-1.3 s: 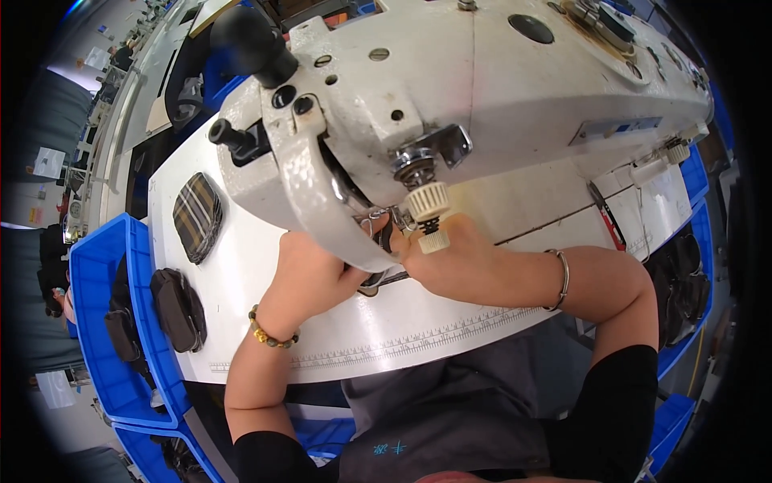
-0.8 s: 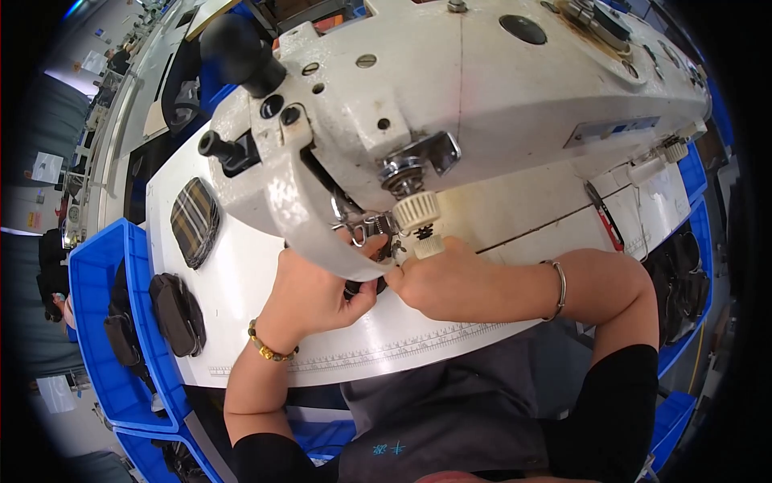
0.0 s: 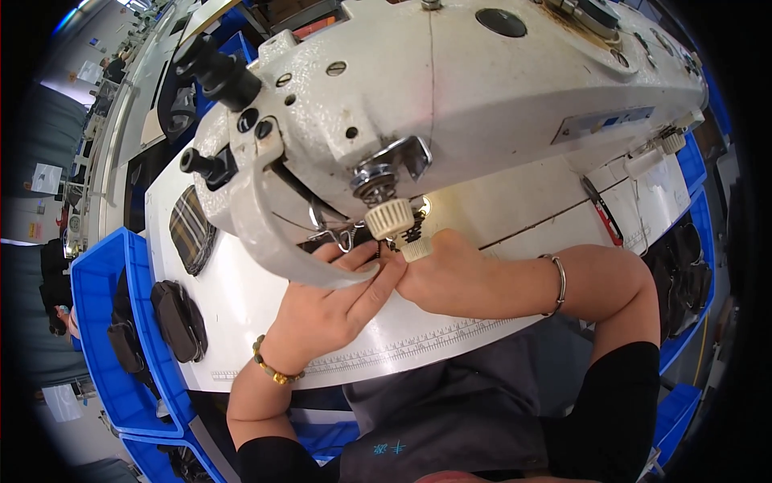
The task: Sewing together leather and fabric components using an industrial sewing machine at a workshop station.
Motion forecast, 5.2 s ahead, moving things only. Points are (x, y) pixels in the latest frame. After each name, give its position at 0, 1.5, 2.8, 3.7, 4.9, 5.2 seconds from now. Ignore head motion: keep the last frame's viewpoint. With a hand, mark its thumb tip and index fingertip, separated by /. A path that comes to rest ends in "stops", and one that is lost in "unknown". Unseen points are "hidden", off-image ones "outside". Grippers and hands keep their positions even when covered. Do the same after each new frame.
dark brown fabric pouch panel: (359, 242) (352, 245) (353, 235) (369, 272) (360, 292) (365, 285)
left hand: (378, 283)/(392, 257) (370, 285)/(385, 267) (352, 264)/(367, 238) (365, 263)/(378, 237) (350, 254)/(368, 238) (353, 249)/(368, 232)
right hand: (411, 279)/(412, 275) (411, 301)/(393, 279) (412, 277)/(412, 273) (412, 277)/(413, 275) (411, 270)/(415, 268) (410, 268)/(417, 266)

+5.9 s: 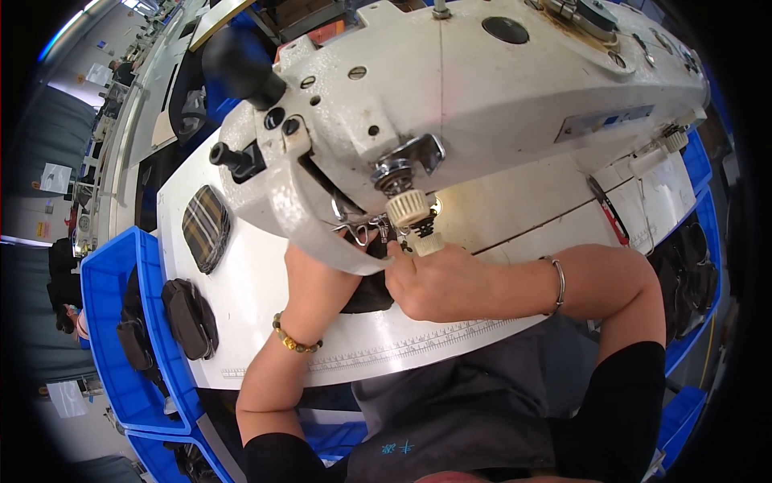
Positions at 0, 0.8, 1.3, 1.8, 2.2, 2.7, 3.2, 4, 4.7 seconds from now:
dark brown fabric pouch panel: (368, 287) (353, 255) (338, 264) (122, 300) hidden hidden hidden hidden (132, 354)
left hand: (364, 238)/(351, 220) (303, 225)/(287, 199) (317, 236)/(303, 233) (149, 321)/(146, 308) (298, 295)/(275, 274) (314, 293)/(290, 266) (301, 280)/(282, 257) (312, 299)/(290, 277) (333, 314)/(314, 293)
right hand: (413, 288)/(417, 277) (423, 258)/(405, 245) (408, 275)/(403, 264) (412, 333)/(405, 317) (412, 328)/(404, 308) (428, 331)/(411, 314) (424, 328)/(410, 315) (427, 334)/(413, 325) (442, 329)/(431, 325)

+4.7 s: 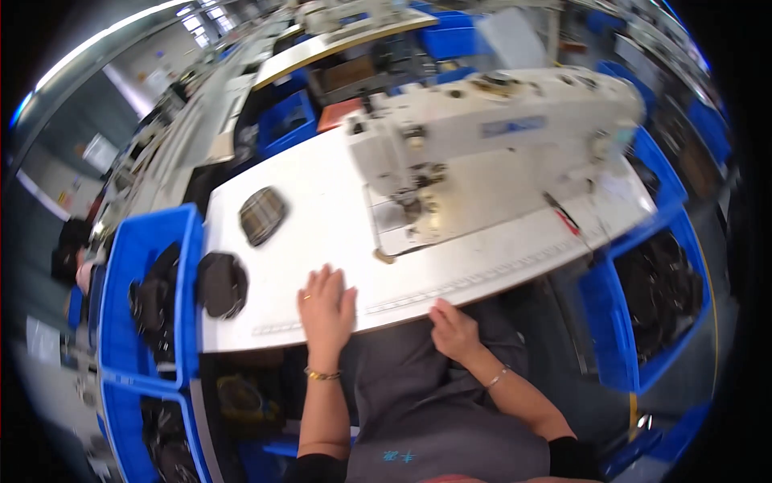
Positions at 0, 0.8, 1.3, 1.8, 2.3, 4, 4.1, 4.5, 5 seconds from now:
plaid fabric panel: (262, 215) (260, 209) (336, 262) stops
dark brown panel with zipper pull: (222, 284) (222, 284) (222, 284) (215, 290) (406, 381) (417, 382) (417, 382) (401, 377) (374, 368)
left hand: (351, 291)/(338, 273) (270, 222)/(266, 224) (266, 278)/(248, 270) (211, 315)/(208, 317) (408, 394)/(405, 385) (418, 382)/(421, 379) (417, 381)/(421, 379) (393, 366)/(403, 367) (362, 345)/(371, 347)
right hand: (437, 321)/(428, 308) (444, 316)/(439, 309) (464, 287)/(464, 257) (524, 334)/(522, 327) (414, 391)/(412, 377) (426, 380)/(446, 385) (426, 381)/(448, 386) (410, 374)/(439, 382) (394, 377)/(432, 357)

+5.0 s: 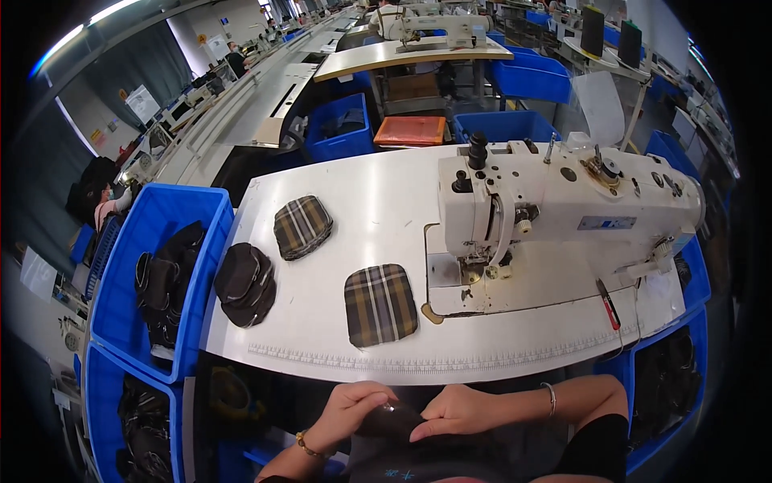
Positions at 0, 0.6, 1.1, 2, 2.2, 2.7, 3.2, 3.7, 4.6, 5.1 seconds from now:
plaid fabric panel: (380, 304) (415, 288) hidden hidden hidden hidden hidden hidden hidden hidden
dark brown panel with zipper pull: (392, 423) (407, 355) (424, 303) (421, 307) (423, 307) (421, 311) (420, 311) (421, 306) (425, 260) (428, 259)
left hand: (384, 395)/(393, 399) (421, 311)/(413, 321) (446, 275)/(447, 263) (428, 275)/(436, 261) (440, 270)/(436, 258) (423, 269)/(424, 263) (418, 268)/(429, 259) (438, 275)/(438, 251) (444, 314)/(456, 285) (443, 294)/(451, 283)
right hand: (413, 439)/(452, 423) (450, 340)/(454, 329) (460, 340)/(466, 338) (458, 329)/(456, 314) (458, 328)/(457, 313) (458, 330)/(460, 317) (459, 329)/(466, 324) (467, 319)/(459, 301) (471, 295)/(463, 285) (469, 293)/(470, 276)

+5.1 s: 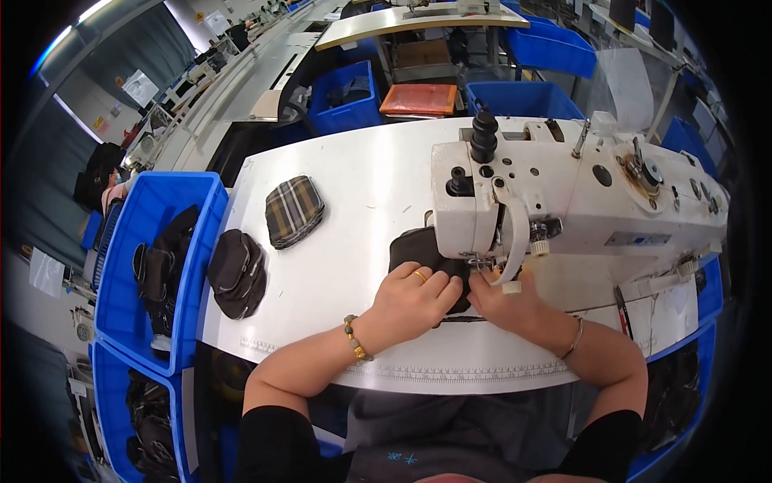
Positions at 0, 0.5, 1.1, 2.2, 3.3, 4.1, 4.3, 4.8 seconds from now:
dark brown panel with zipper pull: (425, 256) (427, 254) (437, 278) (436, 313) (452, 279) (436, 283) (441, 278) (417, 300)
left hand: (442, 294)/(451, 283) (440, 288)/(445, 286) (451, 299)/(458, 270) (441, 302)/(447, 289) (448, 285)/(441, 273) (435, 274)/(441, 254) (437, 274)/(438, 249) (438, 271)/(441, 246)
right hand: (472, 290)/(475, 273) (483, 291)/(481, 287) (473, 298)/(480, 300) (468, 332)/(464, 313) (472, 318)/(477, 316) stops

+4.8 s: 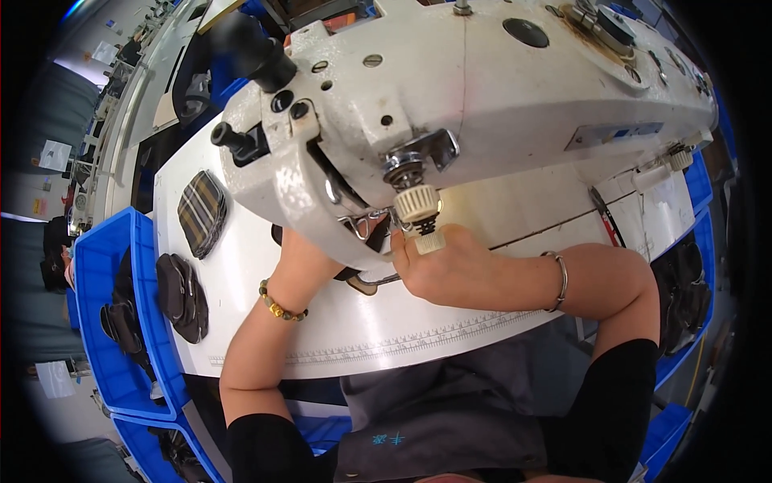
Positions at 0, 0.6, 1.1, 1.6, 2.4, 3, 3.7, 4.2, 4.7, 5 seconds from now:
dark brown panel with zipper pull: (350, 266) (355, 284) (358, 280) (382, 265) (359, 265) (366, 272) (384, 249) (382, 232) (356, 252) (354, 250)
left hand: (366, 223)/(358, 193) (377, 226)/(366, 199) (364, 216)/(361, 195) (366, 272)/(369, 233) (371, 266)/(366, 232) (369, 262)/(369, 246) (382, 259)/(384, 241) (376, 234)/(363, 232) (359, 237)/(371, 223) (377, 240)/(363, 231)
right hand: (416, 270)/(421, 266) (414, 266)/(416, 256) (417, 256)/(420, 254) (399, 242)/(410, 237) (411, 254)/(413, 249) (415, 278)/(407, 265) (428, 286)/(422, 262) (416, 257)/(418, 254) (422, 264)/(422, 255) (431, 276)/(436, 271)

